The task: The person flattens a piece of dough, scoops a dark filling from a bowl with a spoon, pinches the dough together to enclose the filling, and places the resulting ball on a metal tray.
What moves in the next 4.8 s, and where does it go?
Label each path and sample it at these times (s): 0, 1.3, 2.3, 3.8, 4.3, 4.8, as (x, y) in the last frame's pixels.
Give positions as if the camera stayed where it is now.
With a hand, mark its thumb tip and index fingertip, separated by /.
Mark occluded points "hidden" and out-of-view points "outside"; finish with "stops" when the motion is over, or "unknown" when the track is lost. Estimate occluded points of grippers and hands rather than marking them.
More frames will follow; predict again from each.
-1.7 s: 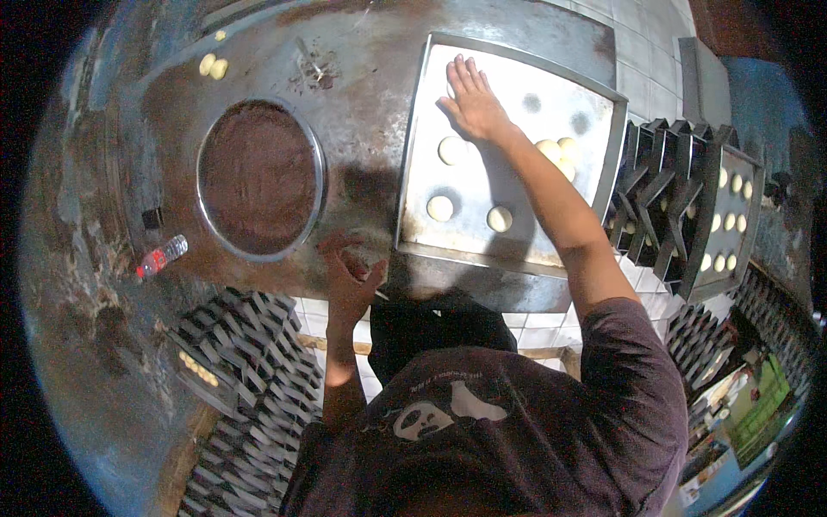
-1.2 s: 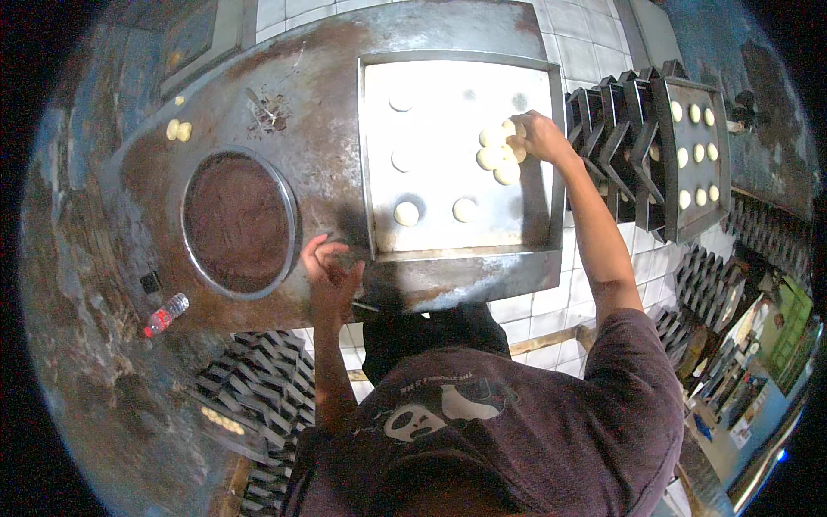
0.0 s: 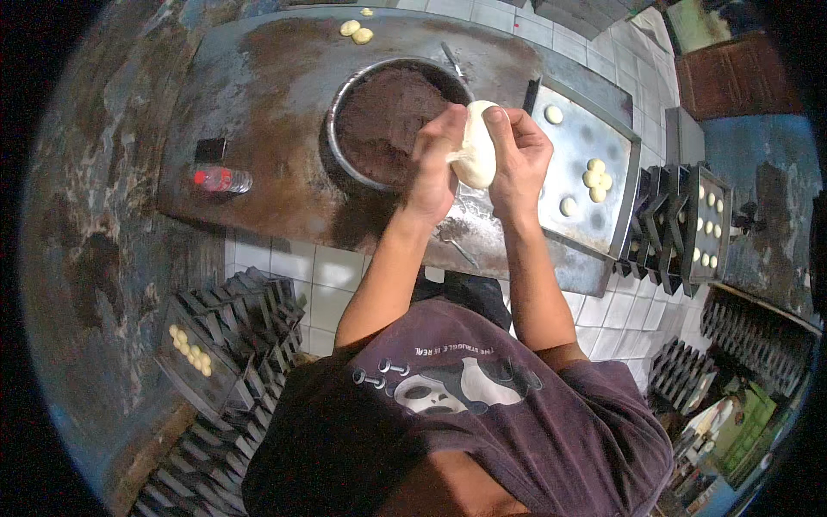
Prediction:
pale dough ball: (476, 145) (315, 212) (342, 181) (399, 205) (399, 198) (473, 161)
metal spoon: (459, 248) (388, 142) (360, 187) (473, 253) stops
left hand: (423, 100)/(481, 113) (340, 214)/(336, 208) (365, 188)/(350, 171) (390, 188)/(408, 181) (397, 179)/(411, 175) (469, 146)/(463, 128)
right hand: (489, 111)/(483, 115) (415, 156)/(402, 142) (401, 205)/(377, 182) (406, 211)/(407, 181) (398, 221)/(402, 166) (482, 172)/(474, 156)

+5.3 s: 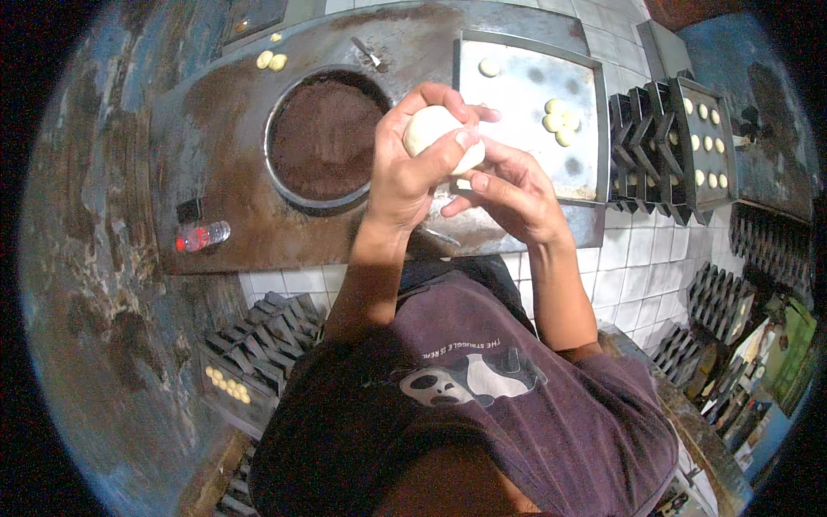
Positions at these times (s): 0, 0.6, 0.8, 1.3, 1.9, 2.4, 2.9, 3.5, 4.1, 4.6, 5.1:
pale dough ball: (439, 138) (573, 116) (596, 117) (593, 139) (601, 165) (590, 170) (564, 163) (585, 146) (583, 150) (573, 173) (566, 174)
left hand: (475, 141)/(471, 119) (607, 140)/(598, 98) (618, 130)/(606, 89) (591, 156)/(590, 122) (599, 176)/(592, 166) (576, 180)/(580, 149) (543, 178)/(539, 165) (569, 148)/(577, 147) (572, 152)/(573, 153) (531, 174)/(526, 173) (504, 178)/(499, 178)
right hand: (472, 166)/(445, 145) (567, 144)/(553, 129) (581, 135)/(567, 116) (594, 152)/(597, 127) (599, 170)/(603, 155) (593, 176)/(594, 164) (558, 172)/(568, 158) (589, 157)/(593, 143) (588, 162)/(592, 148) (573, 175)/(576, 168) (572, 168)/(566, 169)

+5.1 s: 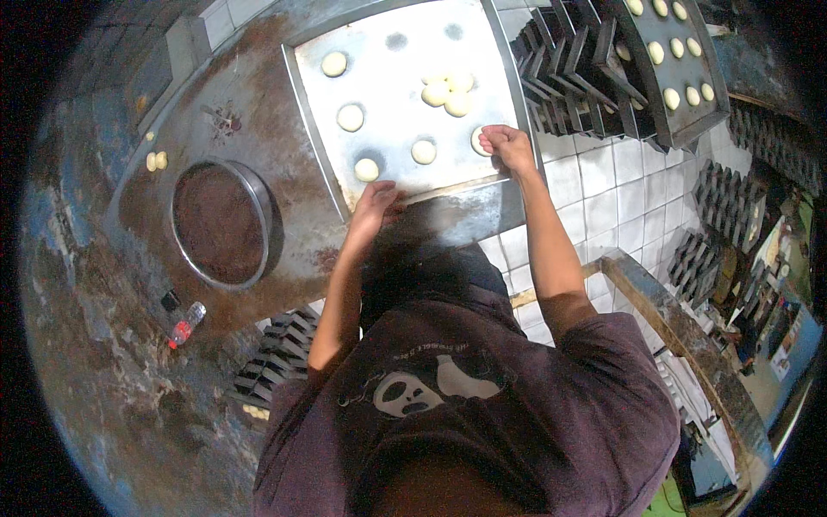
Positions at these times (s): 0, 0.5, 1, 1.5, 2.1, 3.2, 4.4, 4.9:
pale dough ball: (457, 103) (457, 103) (454, 96) (331, 194) (205, 320) (219, 329) (204, 323) (208, 313)
metal spoon: hidden hidden hidden hidden (260, 363) (190, 203) (206, 338) (289, 271)
left hand: (392, 190)/(392, 185) (385, 192)/(387, 186) (374, 192)/(383, 182) (304, 171)/(339, 168) (180, 295)/(198, 276) (234, 323)/(226, 318) (222, 314)/(210, 306) (224, 302)/(220, 294)
right hand: (487, 129)/(482, 130) (482, 124)/(476, 128) (462, 105)/(462, 100) (337, 200)/(347, 184) (183, 295)/(199, 287) (221, 174)/(208, 169) (243, 323)/(215, 325) (313, 274)/(310, 265)

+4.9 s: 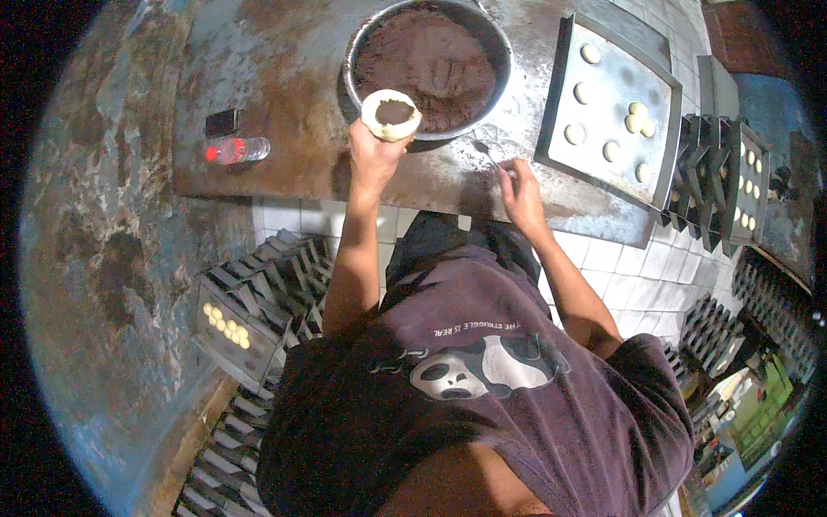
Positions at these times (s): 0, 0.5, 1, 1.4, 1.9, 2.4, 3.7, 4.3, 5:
pale dough ball: (390, 115) (450, 135) (436, 126) (439, 123) (439, 114) (442, 119) (633, 139) (640, 80) hidden
metal spoon: (490, 155) (504, 201) stops
left hand: (415, 123)/(412, 113) (470, 166)/(466, 136) (441, 127)/(450, 114) (421, 113)/(439, 101) (425, 106)/(438, 98) (432, 116)/(445, 112) (701, 161)/(704, 90) (638, 96)/(637, 46) (529, 163)/(510, 122)
right hand: (503, 176)/(503, 167) (455, 174)/(450, 108) (456, 141)/(450, 92) (444, 135)/(451, 102) (431, 143)/(433, 98) (443, 161)/(424, 88) (670, 156)/(664, 124) (648, 82)/(649, 75) (604, 73)/(614, 60)

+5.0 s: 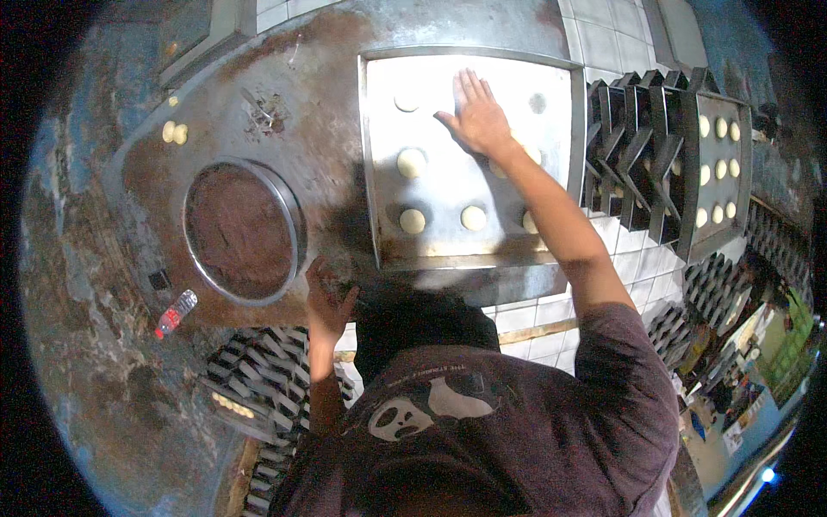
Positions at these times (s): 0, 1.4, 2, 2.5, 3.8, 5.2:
pale dough ball: hidden (288, 304) (222, 351) (252, 309) (220, 321) (226, 376)
metal spoon: (328, 349) (328, 349) (328, 349) hidden (219, 309) (290, 408)
left hand: (355, 290)/(323, 257) (222, 318)/(269, 307) (177, 359)/(184, 345) (258, 319)/(247, 307) (234, 323)/(222, 312) (239, 390)/(230, 357)
right hand: (445, 105)/(463, 71) (275, 338)/(275, 314) (188, 358)/(198, 339) (364, 287)/(381, 283) (236, 296)/(234, 289) (233, 380)/(228, 366)

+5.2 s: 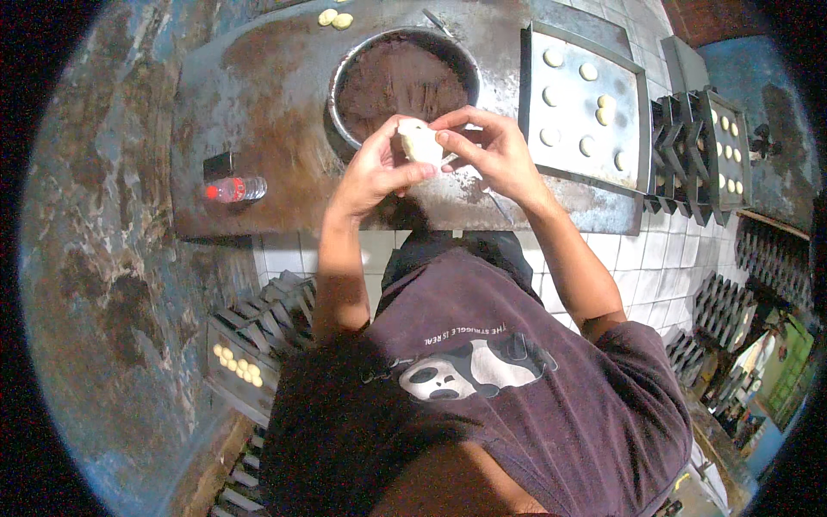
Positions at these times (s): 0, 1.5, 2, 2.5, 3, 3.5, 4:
pale dough ball: (419, 145) (480, 86) (637, 92) (645, 95) (620, 86) stops
left hand: (434, 163)/(429, 132) (511, 71)/(494, 54) (665, 115)/(653, 54) (641, 107)/(645, 79) (597, 114)/(593, 70) (530, 156)/(518, 117) (517, 170)/(506, 133)
right hand: (440, 142)/(433, 131) (487, 112)/(483, 86) (634, 111)/(617, 92) (645, 107)/(646, 87) (617, 90)/(621, 82) (634, 76)/(628, 72) (606, 120)/(604, 113)

